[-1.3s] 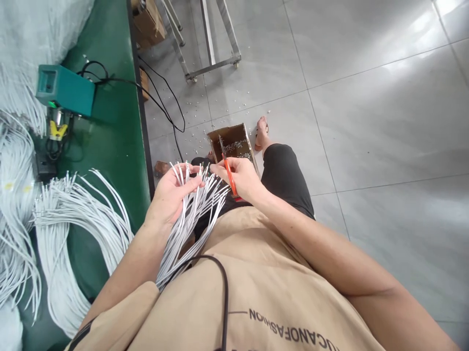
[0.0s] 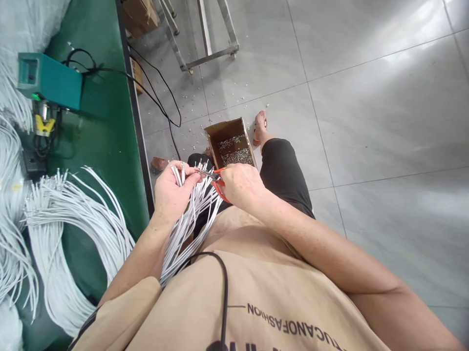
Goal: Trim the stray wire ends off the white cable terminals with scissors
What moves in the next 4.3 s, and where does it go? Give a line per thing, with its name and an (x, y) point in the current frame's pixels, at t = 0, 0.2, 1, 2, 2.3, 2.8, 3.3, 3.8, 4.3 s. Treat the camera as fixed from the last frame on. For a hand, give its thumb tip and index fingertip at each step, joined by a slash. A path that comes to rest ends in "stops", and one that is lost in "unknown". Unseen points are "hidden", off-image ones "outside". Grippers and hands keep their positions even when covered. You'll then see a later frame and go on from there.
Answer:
red-handled scissors: (215, 178) (216, 179) (223, 167) (220, 168) (228, 162) (218, 165) (220, 169) (213, 178) (212, 178)
right hand: (217, 182)/(225, 184) (215, 182)/(225, 184) (205, 172)/(202, 172) (203, 166)/(206, 171) (209, 158)/(207, 157) (196, 167)/(197, 171) (204, 169)/(206, 174) (208, 179)/(220, 184) (210, 180)/(220, 183)

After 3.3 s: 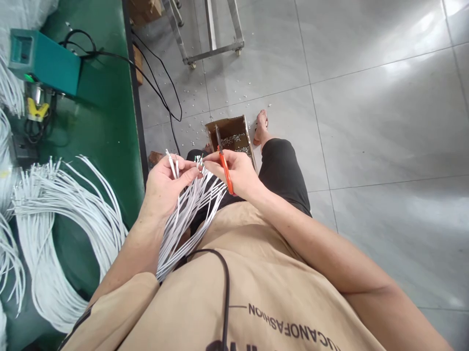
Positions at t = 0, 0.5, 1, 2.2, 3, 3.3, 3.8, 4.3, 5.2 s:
red-handled scissors: (224, 165) (215, 174) (214, 175) (223, 162) (219, 165) (216, 157) (217, 160) (215, 167) (213, 173)
left hand: (201, 171)/(183, 169) (200, 171)/(184, 171) (200, 170)/(186, 172) (206, 174)/(187, 174) (193, 164)/(178, 167) (201, 170)/(183, 170) (193, 167)/(191, 166) stops
right hand: (207, 164)/(209, 169) (210, 175)/(222, 180) (213, 176)/(222, 180) (209, 168)/(210, 169) (205, 161)/(203, 162) (191, 156)/(207, 168) (199, 157)/(199, 161) (204, 166)/(212, 173) (211, 174)/(221, 180)

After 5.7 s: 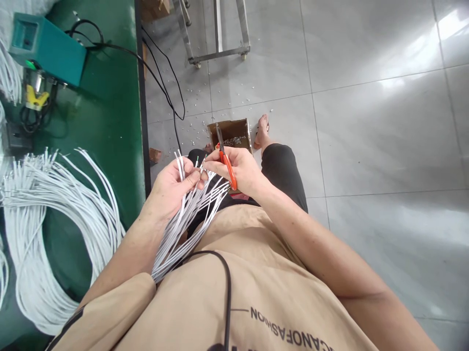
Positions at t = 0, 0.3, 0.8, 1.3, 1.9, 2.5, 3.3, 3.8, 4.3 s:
red-handled scissors: (225, 161) (221, 169) (220, 164) (219, 164) (214, 171) (214, 174) (225, 163) (226, 164) (219, 162)
left hand: (205, 173)/(189, 174) (203, 173)/(184, 171) (202, 175)/(195, 168) (199, 172)/(189, 163) (197, 171)/(181, 167) (198, 170)/(183, 170) (204, 172)/(189, 174) (199, 170)/(181, 169) (196, 168)/(194, 166)
right hand: (207, 164)/(205, 167) (203, 170)/(207, 173) (200, 163)/(204, 165) (198, 161)/(198, 163) (209, 173)/(218, 178) (213, 176)/(222, 181) (206, 165)/(206, 169) (205, 161)/(208, 169) (204, 155)/(201, 157)

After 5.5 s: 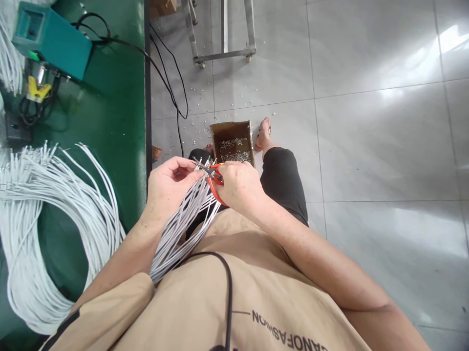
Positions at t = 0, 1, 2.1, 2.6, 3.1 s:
red-handled scissors: (213, 175) (228, 164) (223, 166) (220, 173) (222, 173)
right hand: (211, 178)/(220, 183) (211, 164)/(206, 167) (209, 159)/(205, 164) (221, 171)/(228, 175) (226, 171)/(233, 176)

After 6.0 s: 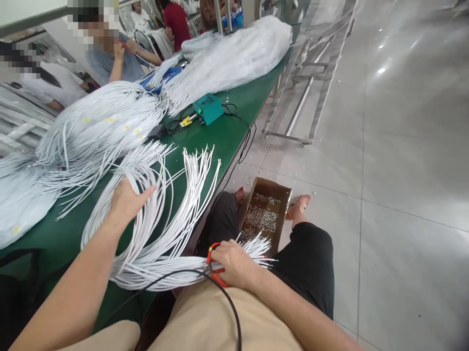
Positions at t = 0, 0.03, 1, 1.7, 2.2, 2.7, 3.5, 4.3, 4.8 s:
red-handled scissors: (214, 265) (214, 265) (211, 264) (243, 247) (294, 219) (281, 209) (268, 214) (268, 219) (293, 213)
bundle of white cables: (180, 272) (180, 273) (178, 274) (216, 272) (233, 257) stops
bundle of white cables: (146, 202) (146, 202) hidden (224, 220) (234, 221) (234, 222) (232, 223) (231, 225) (237, 224)
right hand: (211, 272)/(216, 266) (211, 272)/(216, 266) (210, 275)/(210, 264) (237, 249)/(240, 249) (279, 209)/(277, 214) (270, 197)/(266, 202) (264, 214)/(271, 224) (266, 216)/(272, 228) (273, 204)/(271, 206)

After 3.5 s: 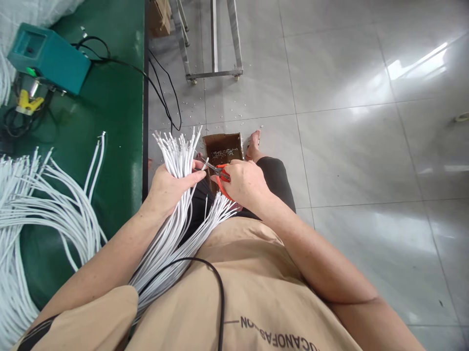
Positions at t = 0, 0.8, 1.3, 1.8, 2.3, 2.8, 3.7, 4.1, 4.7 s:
red-handled scissors: (220, 175) (222, 179) (235, 164) (238, 167) (237, 162) (238, 147) (226, 161) (223, 172) (219, 178)
right hand: (215, 177)/(228, 181) (218, 178)/(229, 185) (211, 167)/(212, 168) (215, 160)/(218, 171) (220, 152)/(220, 158) (212, 141)/(218, 151) (203, 164)/(208, 171) (214, 173)/(221, 179) (217, 179)/(227, 183)

